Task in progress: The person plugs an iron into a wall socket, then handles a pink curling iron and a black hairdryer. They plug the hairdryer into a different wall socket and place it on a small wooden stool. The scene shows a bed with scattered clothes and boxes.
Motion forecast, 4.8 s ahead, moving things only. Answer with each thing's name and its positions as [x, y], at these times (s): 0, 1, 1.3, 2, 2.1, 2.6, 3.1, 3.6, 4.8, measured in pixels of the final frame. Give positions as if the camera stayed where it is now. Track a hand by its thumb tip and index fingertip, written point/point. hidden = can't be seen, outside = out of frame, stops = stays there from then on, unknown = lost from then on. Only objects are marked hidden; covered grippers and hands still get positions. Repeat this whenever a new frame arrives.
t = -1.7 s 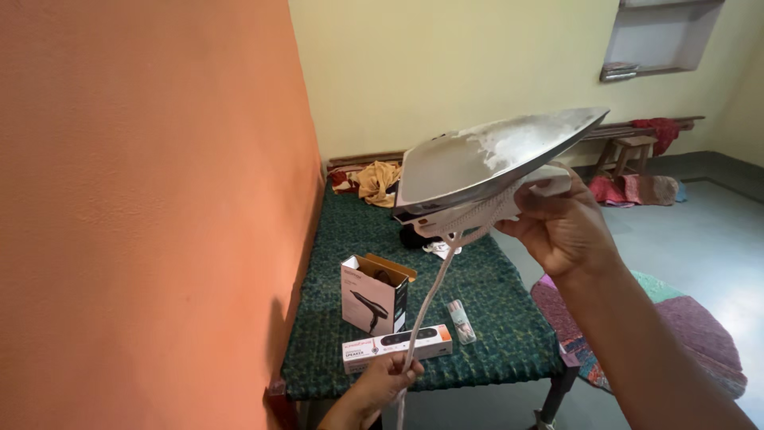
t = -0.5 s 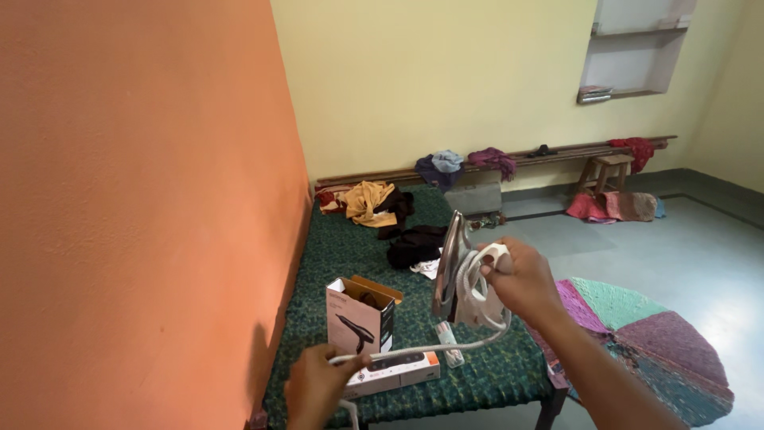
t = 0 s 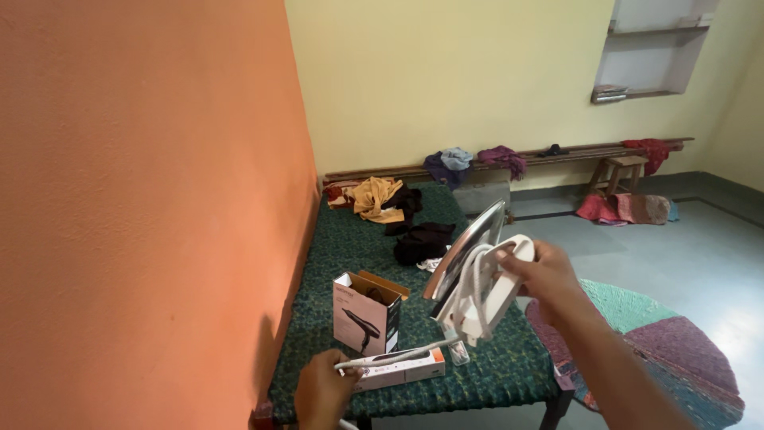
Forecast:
white clothes iron with cord: [477, 277] [482, 298] [484, 299] [444, 359] [439, 362] [435, 408] [443, 410] [451, 378] [514, 290]
left hand: [360, 372]/[348, 375] [390, 336]/[386, 351] [391, 316]/[393, 332] [415, 316]/[390, 319] [413, 325]/[385, 322] [401, 343]/[399, 340] [410, 343]/[415, 345] [422, 373]/[429, 364] [427, 423]/outside
right hand: [500, 256]/[502, 252] [496, 278]/[511, 275] [499, 276]/[510, 279] [447, 345]/[444, 317] [447, 355]/[444, 333] [456, 409]/[433, 385] [455, 400]/[443, 386] [482, 358]/[472, 330] [543, 275]/[552, 263]

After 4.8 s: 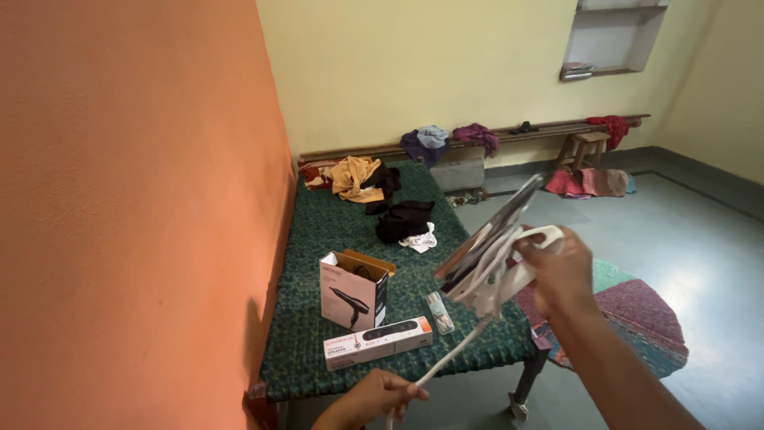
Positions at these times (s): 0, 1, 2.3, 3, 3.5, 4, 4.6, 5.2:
white clothes iron with cord: [495, 257] [504, 278] [427, 403] [420, 371] [437, 277] [476, 269] [475, 270] [475, 278]
left hand: [415, 386]/[420, 400] [369, 332]/[352, 345] [365, 276]/[352, 278] [401, 339]/[405, 347] [387, 358]/[404, 370] [374, 402]/[385, 400] [321, 380]/[320, 387] [331, 388]/[324, 401]
right hand: [523, 241]/[531, 230] [517, 260]/[524, 252] [452, 392]/[424, 385] [454, 363]/[455, 345] [471, 266]/[473, 253] [503, 238]/[505, 240] [524, 239]/[507, 248] [503, 250]/[504, 252]

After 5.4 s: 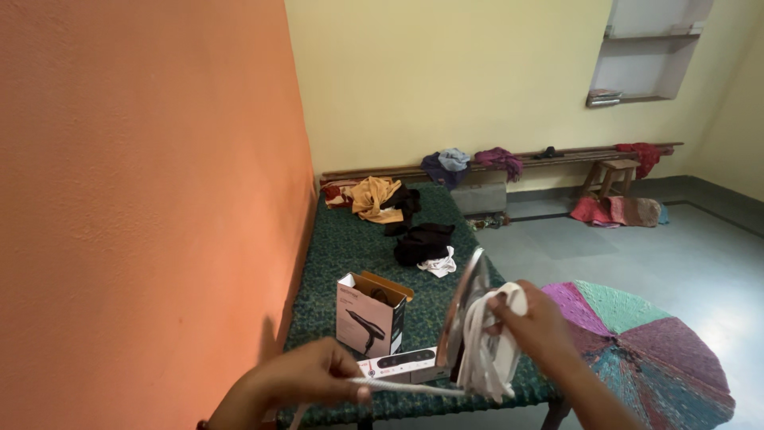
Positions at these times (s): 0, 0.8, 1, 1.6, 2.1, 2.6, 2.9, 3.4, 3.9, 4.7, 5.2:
white clothes iron with cord: [481, 332] [438, 410] [439, 423] [445, 409] [448, 365] [464, 324] [458, 352] [396, 419] [375, 421] [495, 418] outside
left hand: [366, 398]/[355, 406] [377, 326]/[375, 326] [379, 314]/[380, 312] [406, 350]/[413, 360] [421, 406]/[425, 403] outside/[404, 427] outside outside outside [489, 420]/outside outside
right hand: [493, 301]/[498, 301] [453, 411]/[433, 378] [461, 417]/[436, 399] [475, 406]/[460, 389] [485, 357]/[474, 328] [491, 318]/[491, 311] [476, 347]/[481, 338] [412, 419]/[418, 402] outside/[386, 417] outside/[522, 416] outside

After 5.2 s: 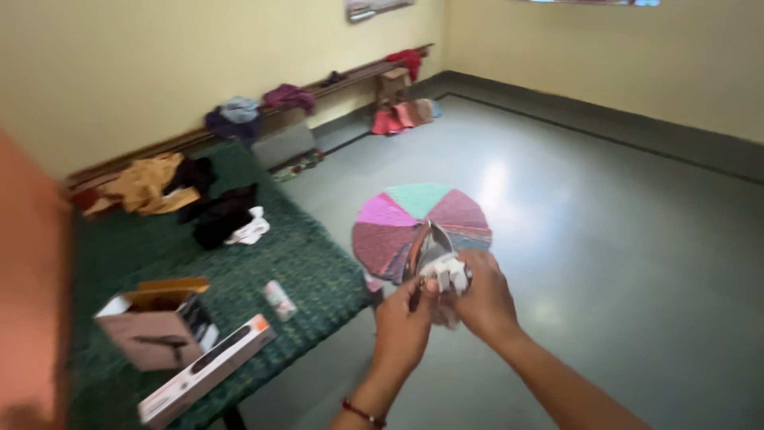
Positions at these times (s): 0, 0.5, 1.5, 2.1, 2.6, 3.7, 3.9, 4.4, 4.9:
white clothes iron with cord: [438, 269] [701, 158] outside outside outside outside outside outside outside
left hand: [435, 280]/[431, 279] [645, 201]/[618, 202] outside outside outside outside outside outside outside
right hand: [441, 292]/[457, 256] [636, 211]/[659, 191] outside outside outside outside outside outside outside

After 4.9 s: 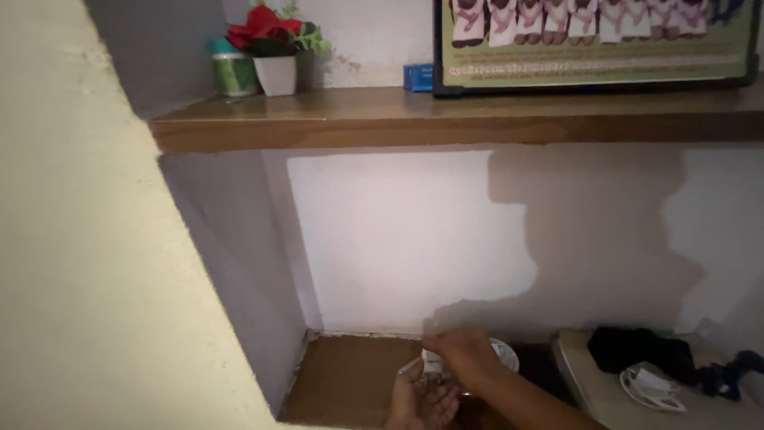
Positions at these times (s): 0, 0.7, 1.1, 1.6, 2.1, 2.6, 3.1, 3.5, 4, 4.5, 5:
white clothes iron with cord: [454, 364] [446, 363] [451, 356] [536, 373] [536, 373] hidden hidden hidden hidden hidden hidden
left hand: [419, 362]/[443, 370] [401, 368]/[421, 374] [403, 377]/[418, 379] [367, 354]/[348, 317] [226, 418]/[191, 362] unknown
right hand: [434, 353]/[426, 346] [437, 383]/[420, 347] [452, 388]/[420, 338] [410, 382]/[405, 326] [296, 417]/[282, 350] unknown

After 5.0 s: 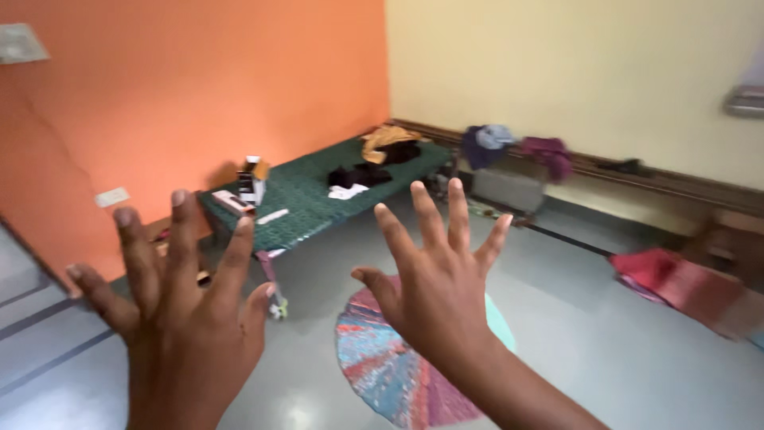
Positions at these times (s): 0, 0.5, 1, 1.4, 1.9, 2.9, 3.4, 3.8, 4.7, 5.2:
black power plug with cord: hidden [2, 54] [2, 54] [2, 54] [2, 54] [2, 54] [2, 54] [2, 54] [45, 62] [51, 69]
left hand: [268, 301]/[248, 237] [179, 206]/[159, 168] [153, 153]/[141, 128] [146, 134]/[139, 121] [136, 133]/[132, 122] [178, 132]/[181, 125] [188, 125]/[190, 118] [126, 88]/[121, 78] [59, 68]/[47, 55] [61, 68]/[53, 66]
right hand: [359, 275]/[382, 214] [292, 190]/[302, 149] [238, 155]/[250, 129] [209, 136]/[218, 116] [191, 134]/[200, 120] [198, 135]/[207, 123] [207, 123]/[216, 112] [150, 102]/[154, 87] [83, 88]/[85, 72] [83, 88]/[87, 73]

